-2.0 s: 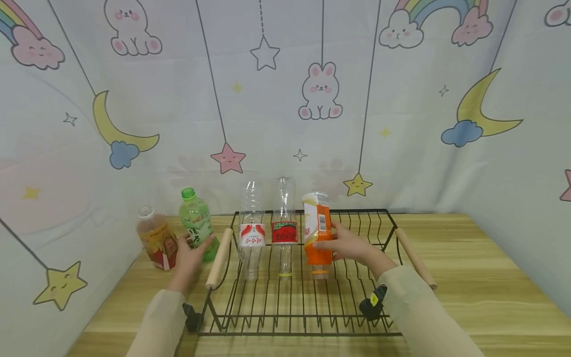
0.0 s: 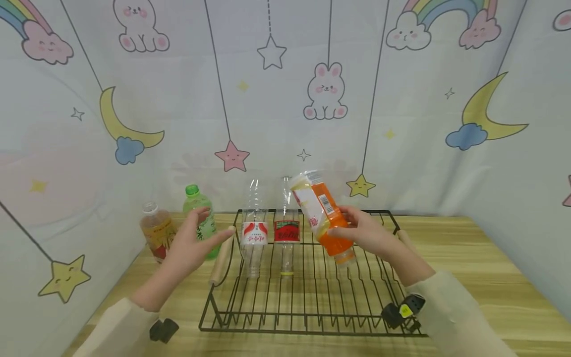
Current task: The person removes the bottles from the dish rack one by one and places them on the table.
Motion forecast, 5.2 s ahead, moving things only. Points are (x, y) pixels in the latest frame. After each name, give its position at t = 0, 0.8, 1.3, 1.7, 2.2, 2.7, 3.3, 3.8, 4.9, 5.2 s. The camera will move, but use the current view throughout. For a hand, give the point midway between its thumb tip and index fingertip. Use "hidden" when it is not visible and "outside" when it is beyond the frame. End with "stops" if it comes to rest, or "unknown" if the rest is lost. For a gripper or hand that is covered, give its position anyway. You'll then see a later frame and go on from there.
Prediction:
orange and white labeled bottle: (323, 217) (313, 231) (312, 239) (310, 244) (309, 252) (306, 259) (303, 264) (302, 265) (297, 268) (296, 267)
left hand: (216, 215) (244, 224) (256, 231) (268, 237) (275, 244) (285, 253) (286, 258) (287, 261) stops
right hand: (325, 218) (317, 230) (317, 235) (317, 238) (314, 243) (309, 247) (303, 251) (301, 252) (298, 254) (295, 254)

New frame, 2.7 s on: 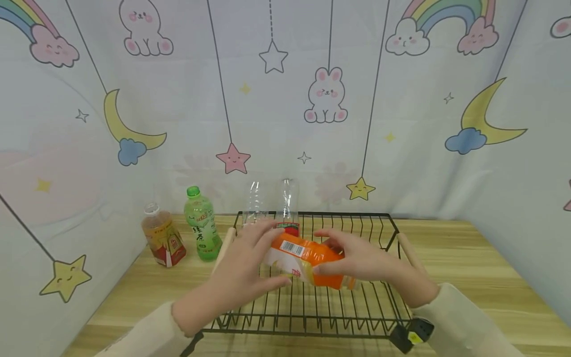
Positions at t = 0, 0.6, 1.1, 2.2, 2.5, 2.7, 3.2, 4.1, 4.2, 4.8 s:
orange and white labeled bottle: (305, 260) (303, 265) (301, 266) (297, 270) (295, 269) (293, 268) (285, 262) (253, 254) (250, 253) (234, 245)
left hand: (284, 254) (286, 259) (286, 262) (284, 265) (283, 266) (280, 264) (273, 258) (243, 253) (240, 253) (226, 247)
right hand: (308, 248) (302, 252) (301, 253) (297, 255) (295, 255) (293, 255) (291, 247) (297, 229) (298, 227) (294, 218)

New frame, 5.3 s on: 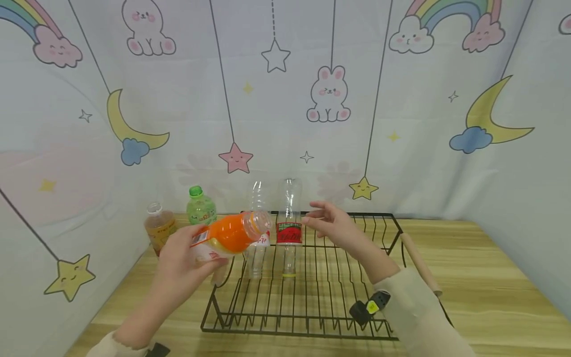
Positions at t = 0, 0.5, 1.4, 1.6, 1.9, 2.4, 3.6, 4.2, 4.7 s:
orange and white labeled bottle: (222, 238) (206, 236) (182, 226) (175, 227) (165, 228) (147, 235) (133, 248) (132, 251) (131, 253)
left hand: (216, 243) (199, 243) (180, 233) (173, 234) (163, 234) (147, 238) (132, 250) (131, 253) (131, 255)
right hand: (300, 210) (298, 208) (292, 209) (293, 211) (291, 213) (293, 216) (290, 223) stops

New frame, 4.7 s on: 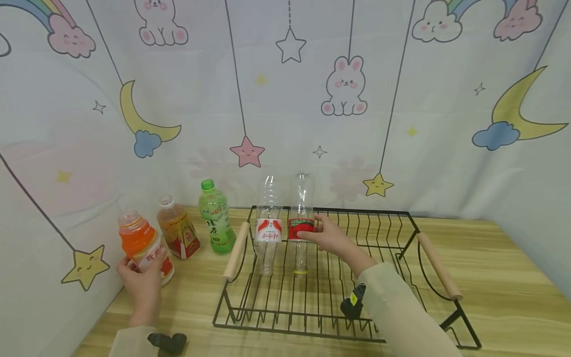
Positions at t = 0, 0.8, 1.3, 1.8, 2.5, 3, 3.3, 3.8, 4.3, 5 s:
clear bottle with red label and yellow neck ring: (302, 226) (302, 227) (302, 227) (304, 223) (312, 209) (320, 196) (321, 196) (319, 208) (320, 220) (318, 234)
left hand: (143, 247) (145, 248) (147, 249) (145, 247) (120, 235) (119, 225) (141, 214) (192, 212) (216, 215) (245, 227)
right hand: (302, 222) (301, 224) (299, 225) (302, 221) (311, 209) (320, 196) (321, 194) (320, 205) (322, 216) (317, 231)

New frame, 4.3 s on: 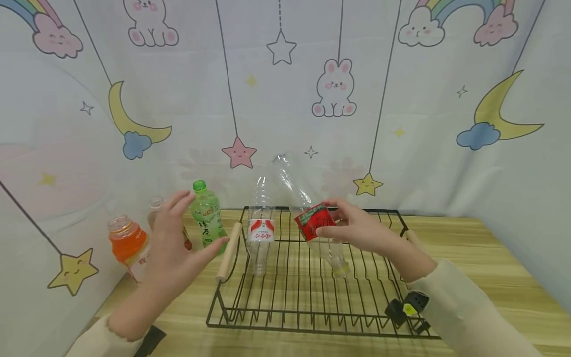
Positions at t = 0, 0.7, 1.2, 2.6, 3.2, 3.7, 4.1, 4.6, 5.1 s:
clear bottle with red label and yellow neck ring: (312, 219) (310, 233) (308, 242) (305, 259) (303, 264) (302, 263) (300, 263) (296, 258) (284, 252)
left hand: (209, 216) (238, 227) (254, 234) (283, 253) (284, 255) (283, 256) (281, 254) (278, 251) (268, 247)
right hand: (313, 215) (309, 229) (308, 236) (305, 253) (303, 255) (302, 255) (300, 254) (299, 251) (298, 234)

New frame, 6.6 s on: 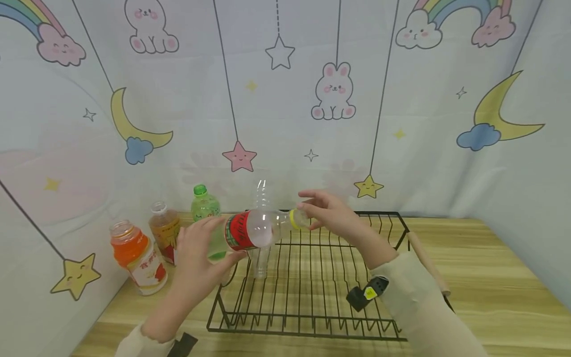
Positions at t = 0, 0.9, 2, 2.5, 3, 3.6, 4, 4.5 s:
clear bottle with red label and yellow neck ring: (243, 230) (215, 228) (189, 230) (183, 233) (179, 236) (178, 239) stops
left hand: (234, 235) (209, 237) (187, 235) (182, 238) (177, 243) stops
right hand: (292, 199) (277, 205) (269, 208) (269, 214) (266, 220) (264, 222) (263, 224) (262, 227)

